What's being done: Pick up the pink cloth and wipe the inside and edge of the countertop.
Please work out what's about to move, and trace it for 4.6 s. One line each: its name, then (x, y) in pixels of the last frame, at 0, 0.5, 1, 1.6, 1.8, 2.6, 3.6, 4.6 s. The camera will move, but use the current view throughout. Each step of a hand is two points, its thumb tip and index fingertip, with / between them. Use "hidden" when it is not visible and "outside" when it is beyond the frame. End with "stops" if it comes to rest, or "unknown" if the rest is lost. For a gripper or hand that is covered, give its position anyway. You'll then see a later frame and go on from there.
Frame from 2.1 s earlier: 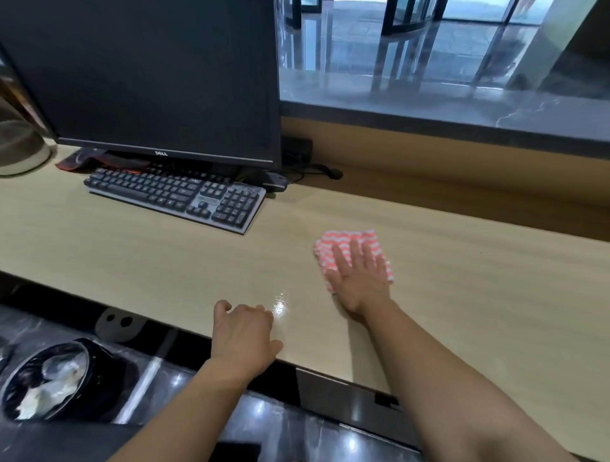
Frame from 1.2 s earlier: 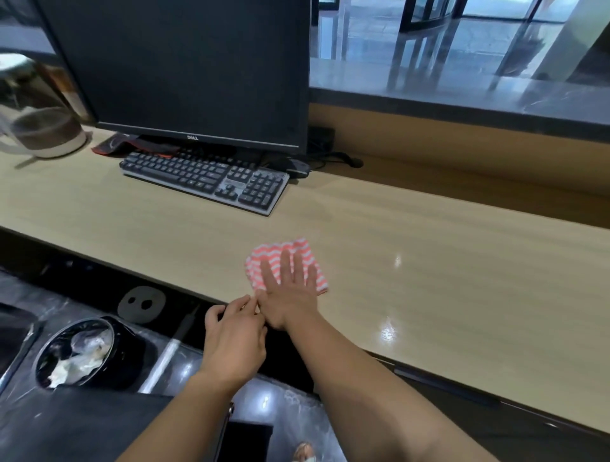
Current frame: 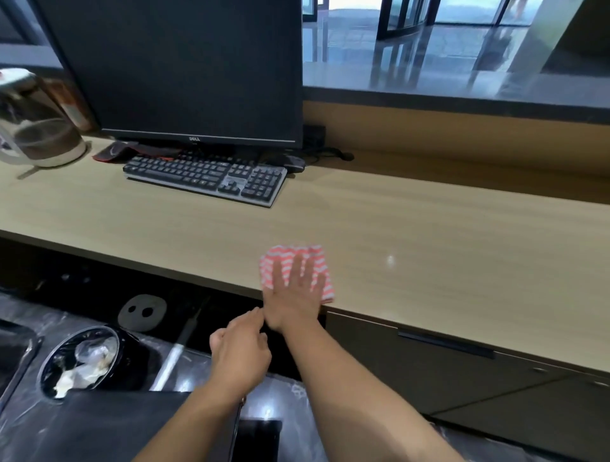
pink and white striped cloth: (295, 271) (428, 305) (384, 286) (413, 238) (469, 219) (415, 226) (474, 54) (528, 76)
left hand: (255, 331)/(274, 312) (307, 322)/(316, 283) (322, 312)/(324, 298) (360, 247)/(357, 238) (396, 225)/(391, 217) (412, 186)/(403, 182) (425, 92)/(422, 74) (397, 92)/(403, 68)
right hand: (270, 285)/(280, 258) (405, 314)/(410, 283) (354, 291)/(366, 265) (394, 245)/(396, 224) (448, 224)/(452, 206) (411, 265)/(399, 249) (484, 64)/(467, 59) (500, 71)/(512, 64)

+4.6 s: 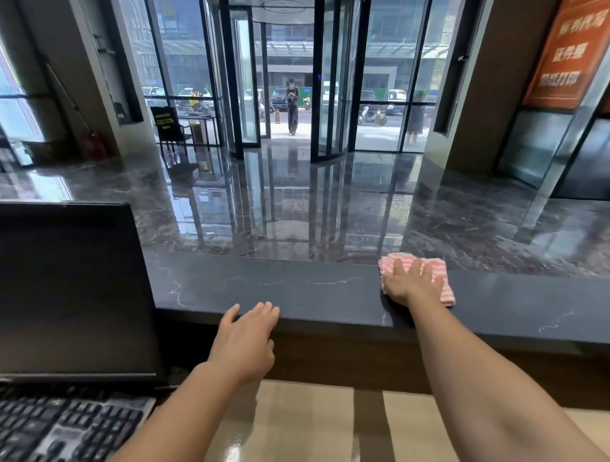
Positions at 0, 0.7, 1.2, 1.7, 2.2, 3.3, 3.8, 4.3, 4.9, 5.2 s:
pink and white striped cloth: (417, 275) (240, 274) (366, 287) (227, 292) (293, 302) (385, 308) (551, 322) outside (497, 311) (423, 295)
left hand: (272, 327)/(279, 291) (216, 342)/(216, 296) (227, 350)/(230, 307) (176, 366)/(181, 327) (233, 351)/(237, 311) (363, 349)/(372, 315) (481, 358)/(480, 316) (492, 361)/(492, 316) (474, 354)/(467, 312) (431, 345)/(426, 302)
right hand: (389, 272)/(400, 258) (220, 282)/(223, 264) (343, 286)/(352, 268) (198, 314)/(206, 276) (279, 321)/(268, 288) (375, 329)/(360, 293) (535, 342)/(516, 304) outside (478, 315)/(464, 290) (411, 310)/(394, 283)

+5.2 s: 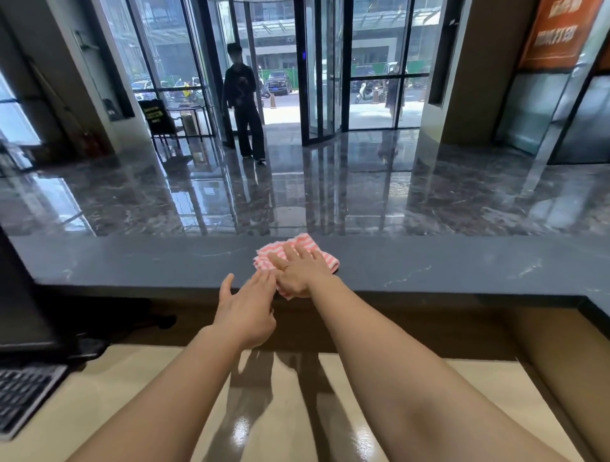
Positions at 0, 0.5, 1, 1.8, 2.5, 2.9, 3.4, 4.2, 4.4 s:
pink and white striped cloth: (295, 259) (404, 245) (495, 257) (519, 243) (434, 271) (502, 272) (501, 281) (514, 301) (558, 319)
left hand: (270, 301)/(277, 264) (339, 284)/(342, 260) (388, 290)/(391, 270) (413, 285)/(422, 264) (392, 293)/(397, 260) (396, 303)/(405, 269) (387, 316)/(399, 277) (399, 340)/(417, 285) (444, 377)/(464, 309)
right hand: (279, 274)/(271, 250) (384, 247)/(385, 231) (465, 256)/(471, 238) (495, 241)/(495, 225) (410, 279)/(405, 254) (481, 274)/(484, 247) (462, 297)/(502, 268) (497, 314)/(490, 303) (529, 330)/(521, 318)

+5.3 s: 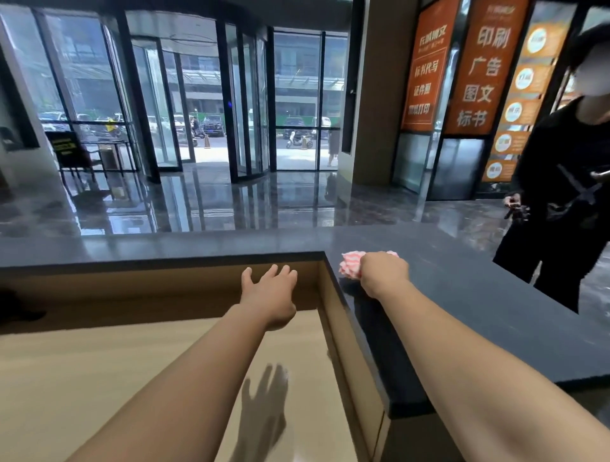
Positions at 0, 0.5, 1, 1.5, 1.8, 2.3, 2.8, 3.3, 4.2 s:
pink and white striped cloth: (364, 265) (351, 252) (335, 242) (348, 232) (380, 230) (340, 235) (421, 230) (388, 239) (435, 240)
left hand: (283, 296)/(294, 264) (339, 277)/(328, 261) (356, 271)/(343, 267) (367, 272)/(341, 267) (370, 272)/(347, 256) (367, 273)/(347, 253) (379, 274)/(358, 255) (395, 280)/(365, 261) (402, 280)/(366, 263)
right hand: (373, 277)/(368, 273) (334, 256)/(334, 250) (320, 244)/(315, 235) (336, 231)/(333, 223) (364, 230)/(365, 222) (329, 235)/(322, 228) (408, 229)/(407, 222) (372, 239)/(370, 231) (421, 240)/(421, 231)

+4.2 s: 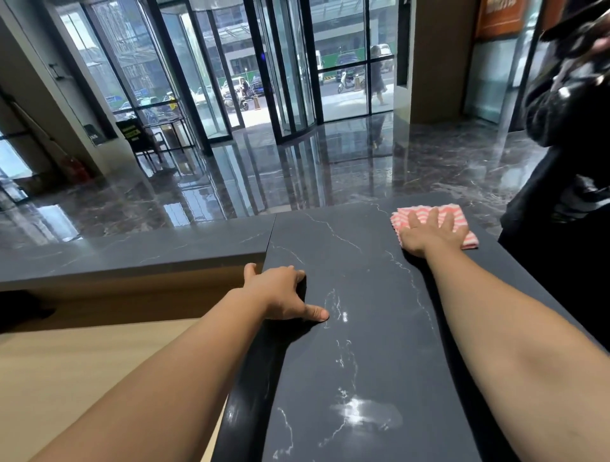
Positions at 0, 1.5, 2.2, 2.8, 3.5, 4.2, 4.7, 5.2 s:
pink and white striped cloth: (433, 226) (370, 288) (513, 307) (359, 336) (569, 366) (557, 407) (553, 428) outside
left hand: (333, 309)/(305, 274) (314, 381)/(291, 332) (331, 412)/(304, 369) (322, 406)/(315, 406) (370, 445)/(358, 421) (367, 450)/(364, 436) (387, 459)/(365, 416) outside
right hand: (406, 227)/(415, 211) (337, 298)/(347, 267) (471, 307)/(478, 277) (326, 367)/(327, 314) (519, 369)/(517, 322) (514, 421)/(497, 359) (501, 447)/(503, 371) outside/(544, 390)

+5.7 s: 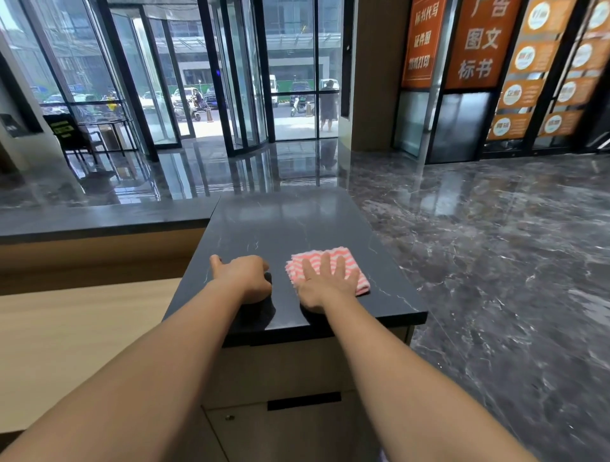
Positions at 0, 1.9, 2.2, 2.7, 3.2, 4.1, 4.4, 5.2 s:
pink and white striped cloth: (327, 272) (303, 210) (277, 207) (216, 226) (290, 221) (245, 233) (294, 228) (206, 250)
left hand: (261, 278)/(267, 277) (203, 235)/(205, 231) (205, 233)/(205, 231) (183, 227)/(194, 230) (185, 219)/(197, 234) (177, 219)/(192, 242) (179, 220)/(195, 242) (163, 228)/(194, 254)
right hand: (304, 281)/(308, 254) (286, 213)/(291, 202) (260, 209)/(265, 199) (196, 234)/(197, 226) (272, 226)/(277, 213) (226, 240)/(230, 227) (276, 231)/(282, 218) (179, 258)/(188, 243)

